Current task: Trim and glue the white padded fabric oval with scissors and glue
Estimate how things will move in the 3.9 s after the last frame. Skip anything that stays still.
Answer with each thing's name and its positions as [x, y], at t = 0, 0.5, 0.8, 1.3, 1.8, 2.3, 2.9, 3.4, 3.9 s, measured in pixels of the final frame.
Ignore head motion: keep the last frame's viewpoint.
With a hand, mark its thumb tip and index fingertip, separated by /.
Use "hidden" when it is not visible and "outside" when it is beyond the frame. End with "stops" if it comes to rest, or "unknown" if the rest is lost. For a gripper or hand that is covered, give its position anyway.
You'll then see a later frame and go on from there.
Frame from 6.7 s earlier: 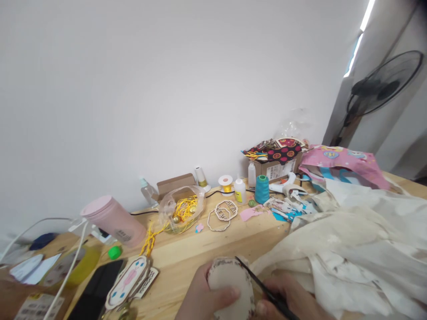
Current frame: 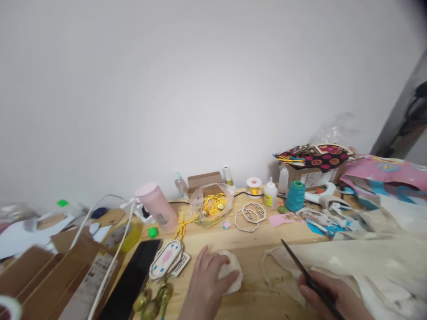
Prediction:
white padded fabric oval: [228, 271] [227, 280] [227, 280] [227, 280] [224, 279] [233, 267] [252, 248] [251, 245] [248, 252]
black scissors: [312, 284] [277, 268] [260, 260] [236, 249] [237, 230] stops

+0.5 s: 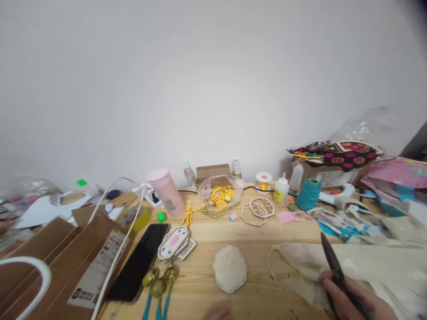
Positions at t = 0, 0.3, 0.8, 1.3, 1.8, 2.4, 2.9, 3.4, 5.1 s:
white padded fabric oval: [230, 268] [230, 268] [230, 268] [228, 267] [238, 258] [260, 242] [259, 240] [256, 245] [253, 246]
black scissors: [284, 263] [264, 253] [238, 240] [259, 234] stops

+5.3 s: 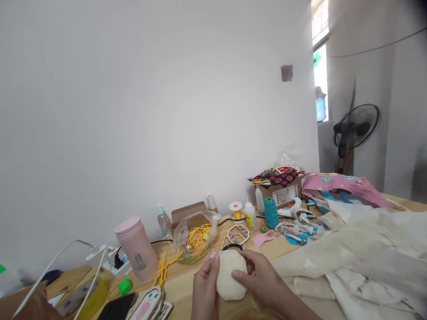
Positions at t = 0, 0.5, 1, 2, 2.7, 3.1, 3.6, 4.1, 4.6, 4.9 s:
white padded fabric oval: [230, 275] [220, 286] [213, 289] hidden outside stops
large cream-white cloth: [357, 258] [357, 258] [357, 258] [417, 266] outside outside outside [409, 270] [407, 260] [397, 250]
left hand: [219, 256]/[226, 254] [206, 256]/[223, 254] [199, 263]/[223, 247] unknown
right hand: [237, 277]/[234, 266] [227, 295]/[218, 272] [193, 309]/[187, 266] [310, 250]/[310, 258] [321, 276]/[307, 268] [352, 200]/[345, 214] outside [371, 305]/[336, 273] [365, 319]/[326, 281] [372, 289]/[357, 291]

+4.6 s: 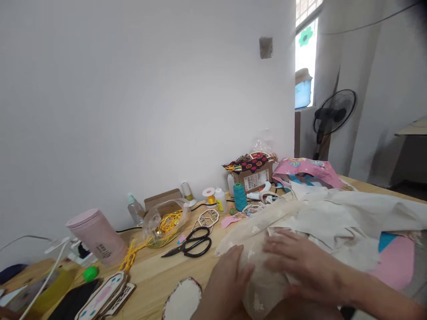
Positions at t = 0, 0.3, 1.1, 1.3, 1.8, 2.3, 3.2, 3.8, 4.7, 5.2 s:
large cream-white cloth: [319, 238] [318, 228] [319, 224] [321, 224] [319, 228] [320, 231] [319, 229] [313, 233] [314, 237] [312, 237]
left hand: [250, 267]/[243, 245] [251, 274]/[239, 240] [241, 242]/[236, 259] [244, 242]/[236, 258] [252, 261]/[240, 269] [244, 280]/[253, 273] [234, 261]/[240, 266] [260, 316]/[257, 273] [254, 267]/[239, 242] [265, 292]/[237, 238]
right hand: [289, 283]/[265, 257] [302, 258]/[291, 261] [301, 233]/[298, 238] [299, 248]/[292, 246] [273, 244]/[269, 250] [290, 279]/[296, 289] [274, 265]/[277, 265] [288, 297]/[292, 300] [258, 281]/[248, 239] [277, 308]/[250, 254]

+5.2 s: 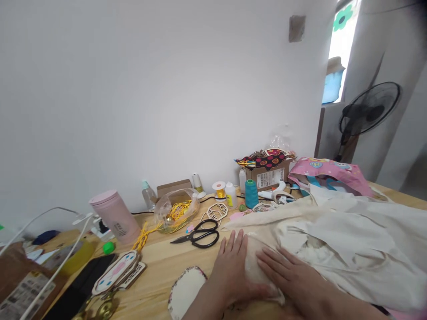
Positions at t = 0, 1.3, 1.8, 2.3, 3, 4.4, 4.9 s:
white padded fabric oval: [187, 292] [187, 292] [187, 292] [187, 292] [187, 292] [197, 241] [193, 239]
large cream-white cloth: [334, 247] [233, 222] stops
wooden lattice frame: [218, 211] [210, 208] [190, 228] [199, 234] [212, 226] stops
thin wooden outline ring: [211, 220] [211, 220] [206, 226] [204, 231] [204, 221] stops
left hand: [273, 295]/[245, 235] [185, 219]/[189, 226] [182, 220]/[197, 209] [180, 225]/[212, 224] [174, 215]/[183, 217] [183, 219]/[199, 217] [179, 218]/[197, 211]
right hand: [287, 316]/[260, 254] [219, 213]/[219, 218] [204, 234]/[200, 236] [199, 264]/[198, 214] [200, 302]/[184, 247] [216, 206]/[220, 190] [225, 202]/[229, 188]

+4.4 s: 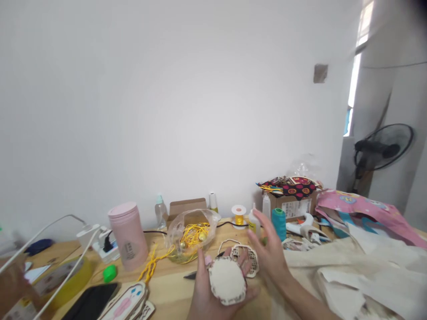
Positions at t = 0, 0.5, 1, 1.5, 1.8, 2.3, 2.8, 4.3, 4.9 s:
white padded fabric oval: [228, 280] [222, 277] [218, 272] [224, 272] [223, 272] [221, 273] [219, 269] [194, 267] [181, 255]
glue bottle with yellow label: [254, 222] [255, 225] [257, 228] [267, 206] [253, 220] [264, 222] [266, 220] [245, 215] [248, 221]
left hand: [211, 247]/[232, 248] [207, 245]/[227, 238] [203, 245]/[221, 240] [219, 258]/[223, 238] [207, 245]/[223, 240] [204, 244]/[226, 240] [200, 243]/[225, 237] [201, 251]/[198, 252] [173, 245]/[179, 234]
right hand: [250, 236]/[252, 215] [251, 229]/[255, 214] [255, 232]/[258, 218] [278, 195]/[271, 202] [254, 218]/[253, 216] [255, 224]/[259, 208] [265, 219]/[264, 217] [246, 204]/[242, 211] [230, 243]/[231, 249]

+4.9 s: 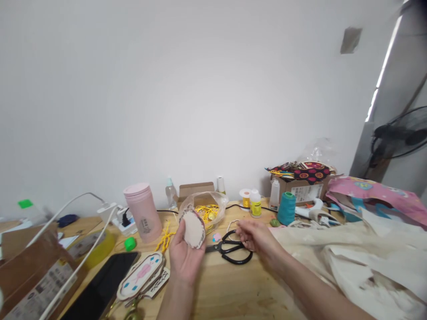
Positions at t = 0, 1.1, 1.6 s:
white padded fabric oval: [193, 229] [204, 229] [216, 235]
wooden lattice frame: [254, 235] [264, 216] [256, 230]
left hand: [185, 221]/[190, 211] [193, 220]/[204, 212] [219, 235]/[213, 207]
right hand: [240, 221]/[240, 227] [263, 218]/[262, 217] [244, 247]/[233, 245]

